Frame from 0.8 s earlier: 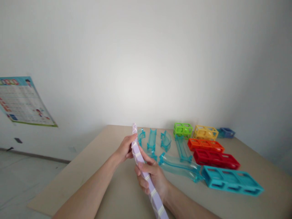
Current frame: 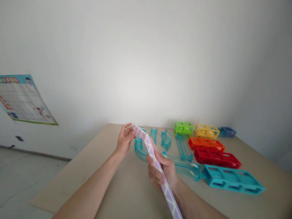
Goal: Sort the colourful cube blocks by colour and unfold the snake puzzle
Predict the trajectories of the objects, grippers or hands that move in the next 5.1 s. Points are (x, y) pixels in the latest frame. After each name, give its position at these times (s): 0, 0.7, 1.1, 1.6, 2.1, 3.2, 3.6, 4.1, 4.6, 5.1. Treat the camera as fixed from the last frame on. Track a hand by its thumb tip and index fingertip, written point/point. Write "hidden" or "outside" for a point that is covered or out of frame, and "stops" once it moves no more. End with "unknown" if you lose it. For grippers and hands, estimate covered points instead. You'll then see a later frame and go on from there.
purple and white snake puzzle: (158, 168) (157, 171) (156, 168) (155, 170) (151, 169) (143, 167) (139, 165) (136, 164) (137, 164) (138, 162)
left hand: (135, 132)/(134, 126) (142, 145)/(143, 143) (140, 142)/(140, 152) (141, 145)/(137, 158) (142, 143)/(134, 153) (145, 141)/(149, 149) (131, 131)/(141, 143) (128, 132)/(138, 146) (132, 130)/(140, 143) (132, 129)/(139, 141)
right hand: (154, 153)/(145, 140) (151, 155)/(143, 141) (150, 153)/(144, 141) (147, 154)/(142, 157) (148, 150)/(142, 159) (136, 165)/(137, 182) (133, 169)/(133, 186) (131, 173)/(132, 186) (129, 171)/(132, 181) (138, 159)/(134, 173)

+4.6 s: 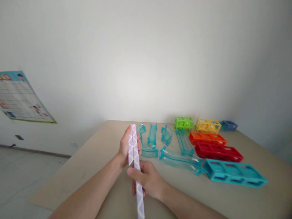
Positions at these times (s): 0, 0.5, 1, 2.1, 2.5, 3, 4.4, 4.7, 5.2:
purple and white snake puzzle: (136, 160) (137, 158) (136, 163) (133, 166) (152, 169) (154, 161) (139, 154) (138, 149) (137, 147)
left hand: (130, 125)/(139, 139) (130, 125)/(137, 137) (130, 130)/(138, 144) (145, 137)/(146, 156) (139, 145)/(150, 147) (144, 145)/(143, 149) (142, 130)/(141, 141) (136, 127)/(142, 136) (137, 129)/(144, 137)
right hand: (128, 168)/(131, 177) (137, 155)/(133, 169) (137, 159)/(132, 178) (132, 178)/(129, 193) (156, 159)/(156, 183) (157, 150)/(155, 166) (134, 161)/(139, 169) (134, 162)/(140, 172) (134, 160)/(137, 173)

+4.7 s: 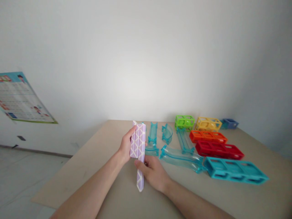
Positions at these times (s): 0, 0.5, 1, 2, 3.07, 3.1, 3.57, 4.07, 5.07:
purple and white snake puzzle: (139, 148) (137, 146) (136, 143) (135, 145) (126, 149) (126, 150) (126, 152) (138, 153) (160, 139)
left hand: (136, 127)/(143, 135) (138, 128)/(144, 136) (135, 126)/(143, 135) (123, 122)/(133, 123) (134, 129)/(133, 143) (133, 129)/(133, 143) (135, 131)/(136, 145) (133, 131)/(134, 141) (147, 135)/(147, 132)
right hand: (136, 161)/(141, 171) (135, 159)/(138, 172) (138, 159)/(144, 166) (144, 155)/(142, 149) (142, 155)/(138, 165) (142, 155)/(139, 165) (139, 158)/(137, 166) (140, 155)/(141, 161) (148, 145)/(148, 146)

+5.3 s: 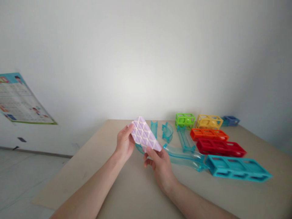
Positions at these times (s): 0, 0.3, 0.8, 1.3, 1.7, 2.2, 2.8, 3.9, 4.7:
purple and white snake puzzle: (145, 135) (141, 141) (144, 144) (137, 154) (135, 165) (135, 172) (143, 172) (149, 176) (149, 176)
left hand: (135, 125)/(137, 127) (139, 128)/(139, 128) (134, 127)/(140, 127) (131, 126)/(134, 137) (134, 128)/(134, 138) (129, 128)/(129, 135) (129, 127)/(129, 135) (140, 132)/(140, 125) (139, 131)/(137, 129)
right hand: (147, 147)/(146, 146) (140, 151)/(141, 152) (152, 146)/(150, 142) (148, 154)/(144, 149) (147, 157)/(144, 158) (133, 201)/(120, 177) (133, 192)/(131, 180) (151, 153)/(148, 151) (165, 139)/(166, 134)

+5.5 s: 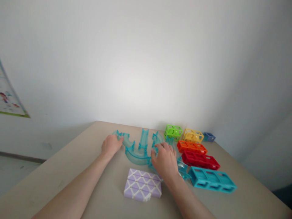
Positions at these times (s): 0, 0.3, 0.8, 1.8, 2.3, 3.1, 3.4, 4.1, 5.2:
clear teal curved track: (123, 139) (126, 138) (132, 140) stops
clear teal straight track: (144, 139) (144, 139) (144, 139) (134, 127) (141, 131) (127, 135) stops
clear teal straight track: hidden hidden hidden hidden hidden (147, 142) (147, 142) (143, 138) (148, 143)
clear teal curved track: (158, 139) (158, 139) (158, 139) (158, 139) (158, 139) (158, 139) (158, 139) (158, 139) (157, 127)
left hand: (124, 137)/(119, 139) (130, 141)/(126, 139) (141, 145)/(145, 144) (127, 133)/(130, 129) (131, 135)/(136, 132) (123, 138)/(127, 137) (133, 140)/(136, 138) (143, 151)/(147, 139) (153, 130)/(151, 133)
right hand: (155, 149)/(155, 146) (152, 149)/(151, 147) (147, 152)/(147, 150) (147, 150)/(146, 144) (151, 152)/(145, 145) (151, 146)/(151, 138) (155, 147)/(158, 145) (148, 151)/(146, 144) (171, 151)/(170, 148)

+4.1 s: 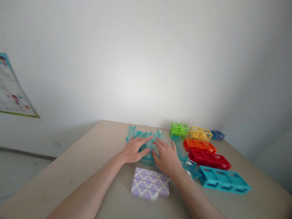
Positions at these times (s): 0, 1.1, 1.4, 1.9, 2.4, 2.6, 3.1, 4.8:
clear teal straight track: (148, 136) (154, 142) (154, 142) (154, 142) hidden hidden hidden hidden
clear teal curved track: (159, 135) (166, 126) (136, 125) (123, 131) (123, 135) (123, 135) hidden hidden
clear teal straight track: (177, 147) (187, 141) (186, 142) (174, 131) (152, 127) (137, 122) (125, 130) (138, 128)
clear teal straight track: (181, 147) (186, 142) (185, 141) (174, 131) (153, 127) (152, 123) (149, 135) (151, 137)
wide clear teal curved track: (146, 160) (146, 160) (146, 160) (146, 160) (146, 160) (146, 160) (146, 160) (157, 140)
left hand: (149, 150)/(153, 137) (159, 129)/(157, 132) (137, 130)/(135, 129) (124, 131)/(123, 131) (147, 136)/(148, 128) (136, 126)/(137, 121) (125, 132)/(126, 131) (141, 133)/(137, 125)
right hand: (154, 150)/(152, 143) (178, 150)/(177, 147) (179, 150)/(176, 147) (175, 141)/(174, 130) (154, 138)/(152, 127) (152, 128)/(150, 122) (150, 136)/(150, 133) (157, 133)/(159, 131)

